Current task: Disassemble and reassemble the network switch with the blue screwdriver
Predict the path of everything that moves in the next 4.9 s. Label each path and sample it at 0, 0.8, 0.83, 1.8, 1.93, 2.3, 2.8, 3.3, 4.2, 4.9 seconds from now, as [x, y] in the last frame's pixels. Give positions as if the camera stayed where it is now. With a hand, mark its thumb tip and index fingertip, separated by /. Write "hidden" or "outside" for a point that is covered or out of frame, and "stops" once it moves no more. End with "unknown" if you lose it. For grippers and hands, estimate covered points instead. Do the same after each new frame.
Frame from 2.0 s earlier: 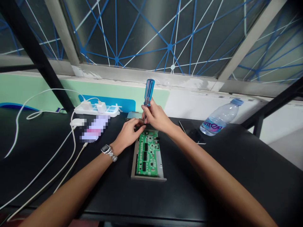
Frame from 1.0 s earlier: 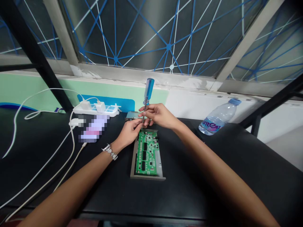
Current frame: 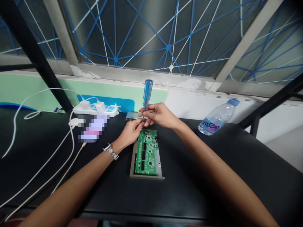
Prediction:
right hand: [141, 115]/[140, 114] [141, 114]/[140, 112] [142, 114]/[139, 112] [142, 114]/[143, 115] [142, 114]/[143, 115] [144, 107]/[143, 106] [144, 106]/[151, 107] stops

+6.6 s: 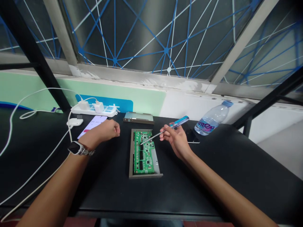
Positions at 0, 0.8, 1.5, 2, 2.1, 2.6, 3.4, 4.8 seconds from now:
blue-handled screwdriver: [168, 129] [175, 128] [175, 129] [178, 125] [179, 122] [157, 99] [156, 106] [155, 106]
left hand: [114, 134]/[118, 135] [141, 133]/[140, 135] [142, 134]/[140, 136] [142, 137]/[142, 138] [143, 136]/[143, 137] [152, 131]/[150, 133] [149, 130]/[150, 131] [156, 124]/[158, 127]
right hand: [167, 124]/[172, 125] [172, 123]/[178, 126] [173, 123]/[178, 126] [174, 120]/[182, 122] [174, 117]/[181, 118] [151, 101]/[154, 102] [151, 107]/[152, 107] [152, 116]/[149, 115]

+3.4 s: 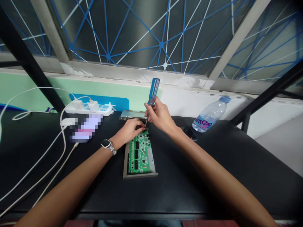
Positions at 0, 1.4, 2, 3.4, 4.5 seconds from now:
left hand: [144, 128]/[146, 129] [151, 122]/[153, 126] [151, 122]/[148, 123] [148, 122]/[151, 124] [151, 122]/[151, 123]
right hand: [145, 105]/[145, 105] [145, 114]/[143, 114] [144, 114]/[149, 116] [146, 113]/[145, 113] [146, 113]/[147, 114]

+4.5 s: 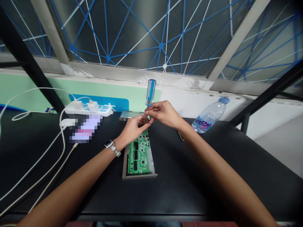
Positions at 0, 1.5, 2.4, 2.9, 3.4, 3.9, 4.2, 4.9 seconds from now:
blue-handled screwdriver: [149, 105] [149, 106] [147, 106] [148, 106] [148, 105] [147, 101] [164, 106] [166, 160]
left hand: [150, 123]/[150, 123] [148, 122]/[152, 122] [148, 122]/[152, 122] [147, 123]/[151, 123] [148, 124]/[151, 124] [140, 130]/[145, 130] [141, 130]/[144, 129] [129, 142]/[122, 144]
right hand: [145, 114]/[147, 115] [147, 105]/[154, 107] [148, 108]/[153, 106] [148, 107]/[153, 106] [149, 107]/[154, 106] [149, 104]/[156, 101] [162, 102]/[171, 103] [157, 143]/[162, 141]

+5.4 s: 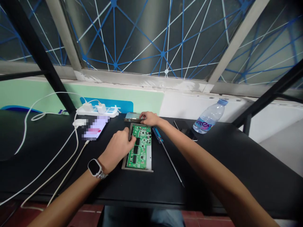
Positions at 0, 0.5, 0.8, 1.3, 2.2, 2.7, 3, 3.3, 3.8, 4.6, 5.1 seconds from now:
blue-handled screwdriver: [166, 151] [166, 151] [166, 151] [166, 151] [166, 151] [166, 151] [166, 151] [166, 151] [166, 151] [161, 144] [170, 119]
network switch base with green circuit board: [139, 147] [139, 130] [145, 129] [138, 131] [134, 129] [147, 121] [141, 127] [140, 131] [140, 128] stops
gray metal switch cover: [137, 117] [159, 98] [164, 116] [149, 128] [146, 126] [144, 122] [140, 131] [139, 136] stops
left hand: [132, 136]/[130, 138] [138, 118]/[134, 115] [139, 120]/[136, 116] [138, 121]/[136, 117] [135, 118]/[135, 117] [120, 135]/[119, 135] [120, 134]/[120, 134] [120, 131]/[121, 130] [133, 124]/[132, 125] [142, 128]/[140, 129] [140, 124]/[140, 125]
right hand: [142, 123]/[141, 119] [164, 101]/[165, 100] [172, 114]/[167, 120] [160, 125]/[154, 129] [150, 138]/[151, 122] [155, 135]/[152, 120] [156, 138]/[146, 128] [154, 139]/[143, 131] [150, 139]/[141, 130] [160, 146]/[165, 148] [166, 121]/[166, 123]

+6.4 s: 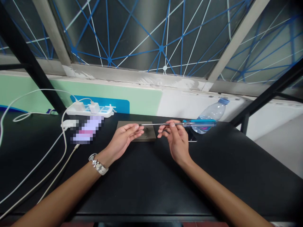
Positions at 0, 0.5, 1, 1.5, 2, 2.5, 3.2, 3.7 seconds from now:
blue-handled screwdriver: [180, 124] [185, 122] [176, 113] [153, 108] [158, 109] [156, 106] stops
small screw: [141, 125] [145, 132] [149, 135] hidden hidden hidden hidden hidden
left hand: [139, 127]/[140, 127] [142, 133]/[142, 133] [148, 136]/[150, 136] [146, 135]/[148, 137] [154, 131]/[150, 129] [151, 129]/[152, 131] [151, 131]/[150, 130] [151, 131]/[153, 132]
right hand: [172, 123]/[169, 124] [174, 121]/[172, 125] [161, 118]/[161, 122] [149, 117]/[150, 121] [148, 117]/[154, 123] [147, 120]/[145, 119] [146, 120]/[152, 121] [149, 121]/[146, 120]

